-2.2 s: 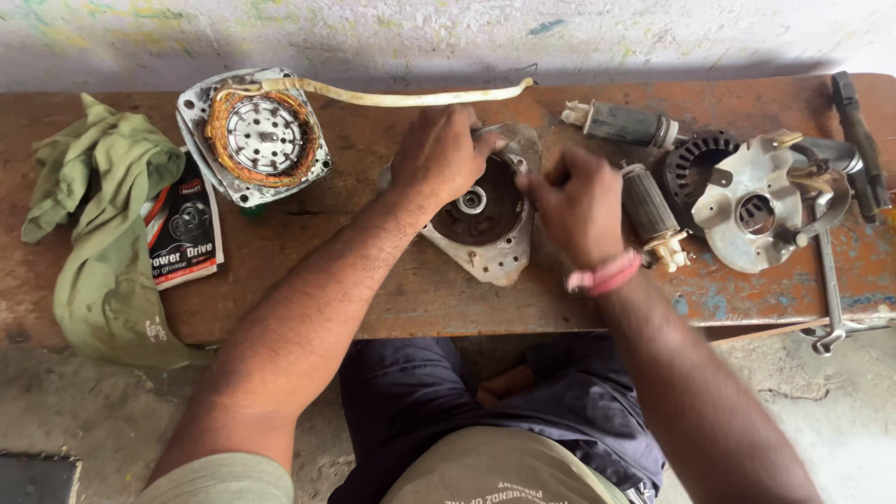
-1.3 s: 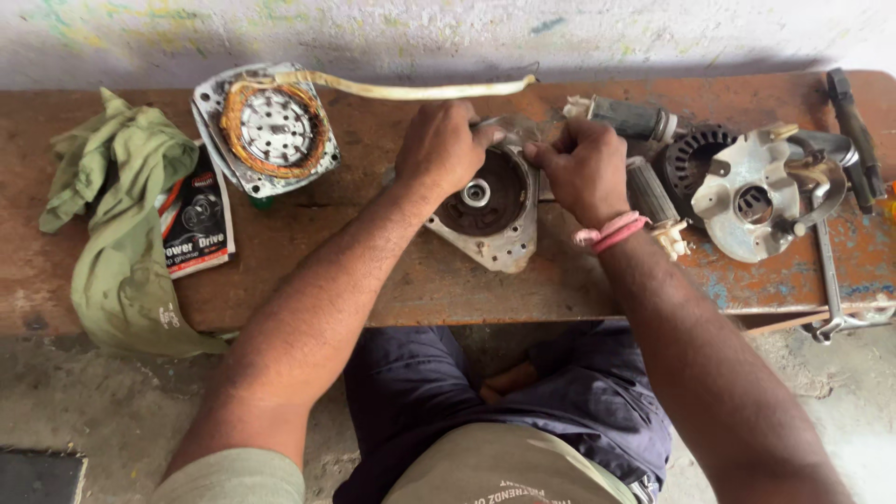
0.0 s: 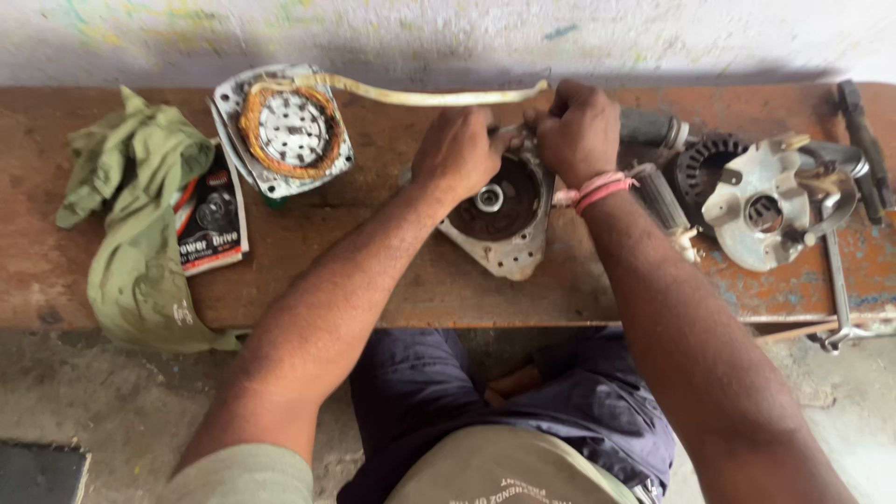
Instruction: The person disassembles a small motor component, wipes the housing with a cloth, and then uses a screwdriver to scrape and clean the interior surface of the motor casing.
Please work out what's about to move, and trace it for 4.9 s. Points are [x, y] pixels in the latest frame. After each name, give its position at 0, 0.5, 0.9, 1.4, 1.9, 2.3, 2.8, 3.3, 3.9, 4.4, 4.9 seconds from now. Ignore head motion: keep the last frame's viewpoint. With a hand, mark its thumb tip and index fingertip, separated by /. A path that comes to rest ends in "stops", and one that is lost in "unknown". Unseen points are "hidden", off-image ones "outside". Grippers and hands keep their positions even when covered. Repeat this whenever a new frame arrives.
triangular metal motor housing: [489, 197] [490, 195] [483, 191] [488, 187] [489, 179] [483, 170] [470, 170] [478, 168] stops
green-handled screwdriver: [273, 202] [273, 202] [273, 202] [273, 202] [273, 202] [273, 202] [273, 202] [273, 202] [273, 194] [100, 208] [625, 257]
small green sandpaper strip: hidden hidden hidden hidden hidden [557, 225] [560, 249] stops
left hand: [515, 138]/[493, 141] [491, 139]/[463, 126] [497, 154]/[470, 113] [496, 131]/[449, 100] [490, 131]/[461, 103] [477, 109]/[447, 60] [462, 129]/[441, 71] [460, 173]/[428, 127] [300, 195]/[262, 203] [130, 204]/[87, 217] [557, 258]/[539, 218]
right hand: [532, 111]/[556, 120] [581, 179]/[601, 194] [547, 202]/[570, 208] [553, 152]/[575, 154] [543, 176]/[572, 183] [566, 224]/[568, 220] [819, 224]/[825, 227] [639, 275]/[650, 273] [637, 278]/[648, 278] [651, 272]/[654, 270] [566, 246]/[570, 211]

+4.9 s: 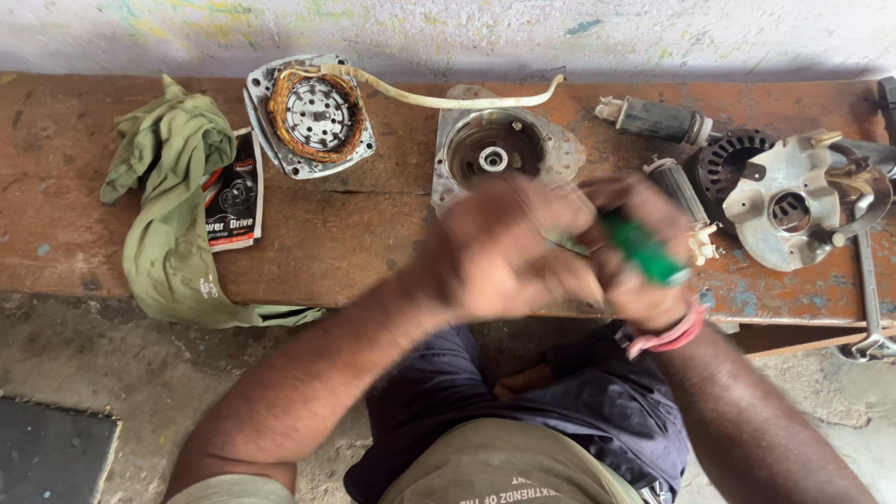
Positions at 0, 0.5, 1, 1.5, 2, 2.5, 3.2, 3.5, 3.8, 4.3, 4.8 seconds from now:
triangular metal motor housing: [494, 158] [498, 159] [507, 172] [512, 172] [513, 166] stops
green-handled screwdriver: [637, 248] [599, 160] [609, 201] [609, 200] [603, 190] [622, 184] [616, 169] [608, 173] [620, 175] [608, 166] [611, 172]
left hand: [569, 250]/[553, 208] [482, 117]/[459, 108] [480, 135]/[487, 79] [481, 142]/[500, 83] [481, 141]/[500, 83] [480, 142]/[496, 82] [480, 141]/[494, 86] [478, 138]/[496, 82] [483, 136]/[498, 77] [483, 128]/[499, 70] [482, 133]/[495, 80]
right hand: [579, 238]/[585, 204] [564, 162]/[578, 145] [562, 191]/[572, 181] [572, 197]/[578, 183] [571, 185]/[570, 177] [582, 173]/[585, 167] [579, 169]/[588, 159] [561, 168]/[565, 157] [568, 164]/[569, 154] stops

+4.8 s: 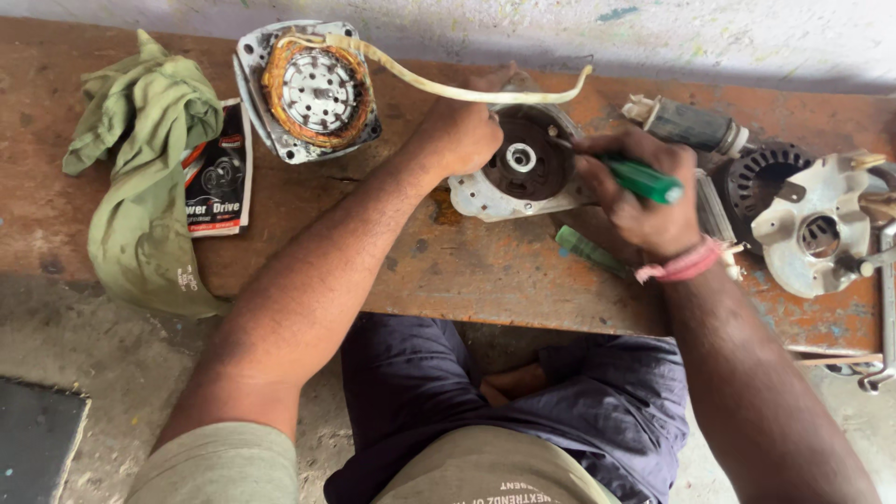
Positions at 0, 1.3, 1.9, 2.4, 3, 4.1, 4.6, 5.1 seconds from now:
green-handled screwdriver: [631, 176] [624, 176] [646, 172] [598, 159] [611, 165] [605, 165] [619, 168] [591, 173]
right hand: [582, 161]/[582, 153] [579, 166]/[579, 151] [581, 156]/[578, 146] [565, 160]/[569, 145] [571, 159]/[573, 146] [567, 165]/[569, 148] [565, 159]/[568, 142] [553, 181]/[556, 164]

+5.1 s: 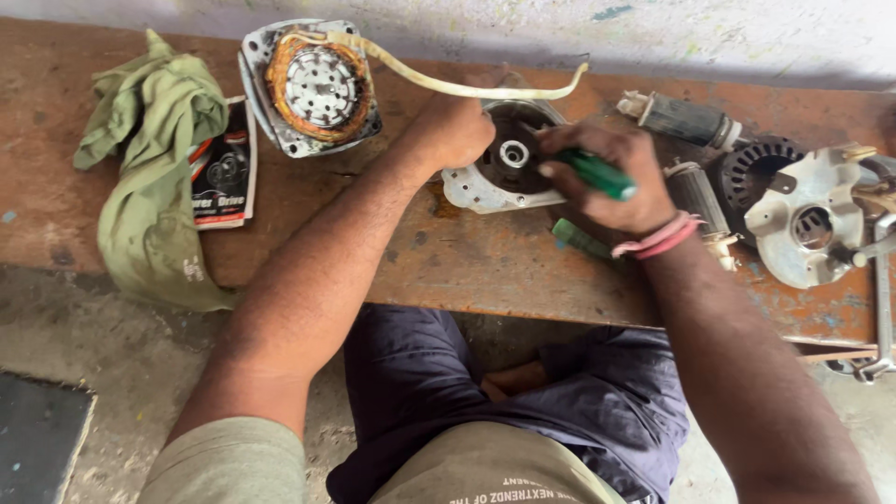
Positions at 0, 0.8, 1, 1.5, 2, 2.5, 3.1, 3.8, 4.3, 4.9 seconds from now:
green-handled screwdriver: [588, 169] [610, 179] [580, 175] [609, 166] [622, 182] [643, 188] [622, 181] [612, 178] [585, 171] [608, 166]
left hand: [483, 121]/[504, 66] [478, 125]/[501, 71] [483, 120]/[505, 68] [480, 121]/[498, 78] [495, 108]/[480, 59] [496, 119]/[482, 101] stops
right hand: [551, 177]/[554, 161] [558, 174]/[557, 158] [543, 176]/[548, 159] [551, 165]/[556, 152] [570, 173]/[577, 162] [583, 169]/[589, 163] [562, 164]/[563, 153] [553, 164]/[553, 150] [553, 162]/[561, 149] [565, 150]/[564, 140]

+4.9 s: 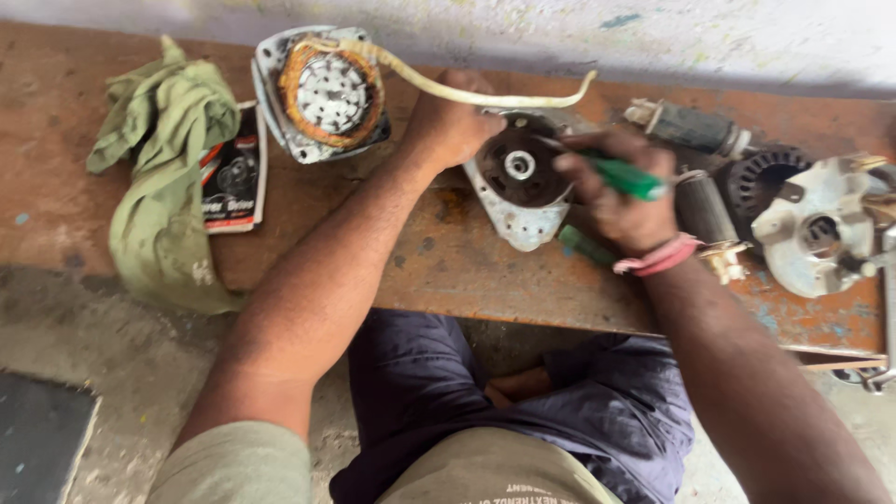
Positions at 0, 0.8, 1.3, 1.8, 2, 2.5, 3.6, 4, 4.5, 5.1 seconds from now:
green-handled screwdriver: [615, 172] [596, 161] [624, 181] [647, 174] [627, 173] [607, 168] [602, 175] [602, 169] [629, 170] [604, 164]
left hand: [499, 124]/[490, 113] [499, 125]/[488, 107] [495, 125]/[482, 109] [492, 152]/[496, 110] stops
right hand: [572, 156]/[571, 146] [561, 151]/[565, 144] [571, 161]/[575, 157] [596, 162]/[598, 158] [576, 159]/[581, 150] [574, 171]/[570, 155] [565, 194]/[563, 172] [562, 189]/[560, 164] [564, 182]/[564, 160] [559, 177]/[555, 157]

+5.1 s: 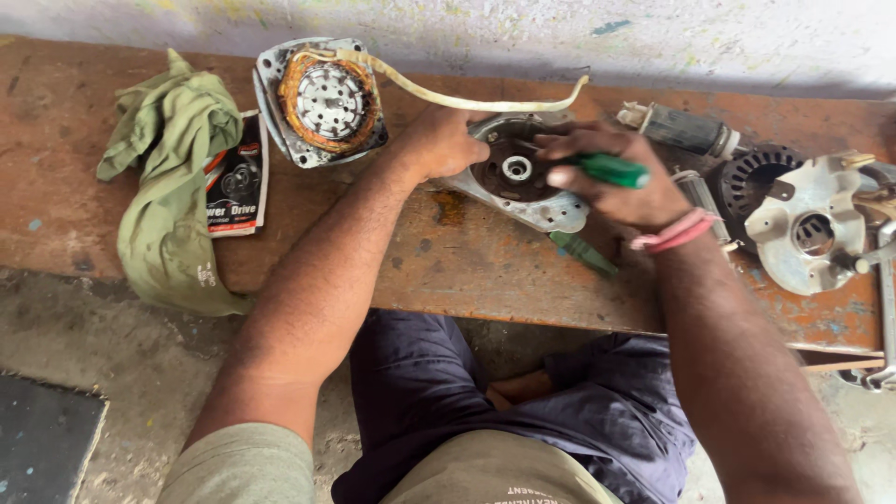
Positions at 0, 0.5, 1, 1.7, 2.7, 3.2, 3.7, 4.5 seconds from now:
triangular metal motor housing: [517, 168] [518, 167] [518, 172] [520, 174] [520, 174] [518, 170] [522, 186] [526, 184]
green-handled screwdriver: [599, 167] [620, 167] [600, 160] [629, 160] [638, 167] [596, 163] [651, 175] [624, 162]
left hand: [483, 155]/[494, 117] [483, 156]/[492, 118] [487, 158]/[492, 115] [485, 158]/[498, 110] [484, 157]/[494, 108] [485, 155]/[489, 124] [506, 135]/[485, 118] [498, 155]/[498, 101]
right hand: [556, 180]/[551, 161] [555, 175]/[554, 154] [561, 175]/[560, 155] [575, 171]/[572, 152] [565, 170]/[563, 150] [554, 174]/[554, 154] [586, 170]/[586, 154] [569, 161]/[572, 155]

